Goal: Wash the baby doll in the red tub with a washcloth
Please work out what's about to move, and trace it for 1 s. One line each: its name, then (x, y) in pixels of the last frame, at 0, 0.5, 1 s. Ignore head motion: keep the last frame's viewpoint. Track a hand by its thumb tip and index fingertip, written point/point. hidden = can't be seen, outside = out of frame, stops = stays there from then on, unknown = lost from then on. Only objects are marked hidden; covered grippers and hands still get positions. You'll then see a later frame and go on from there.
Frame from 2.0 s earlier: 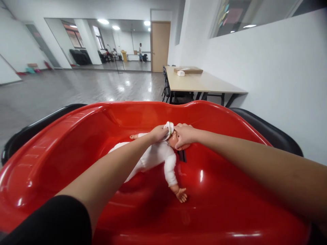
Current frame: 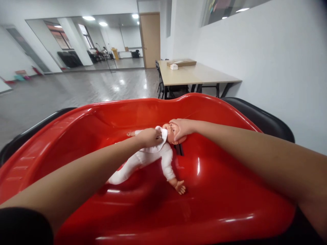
white washcloth: (159, 140) (167, 146) (148, 153)
baby doll in white suit: (151, 154) (148, 143) (143, 158)
left hand: (161, 139)/(159, 142) (166, 151)/(165, 151) (156, 134)/(158, 134)
right hand: (176, 142)/(171, 129) (174, 143)/(170, 130) (164, 138)/(157, 117)

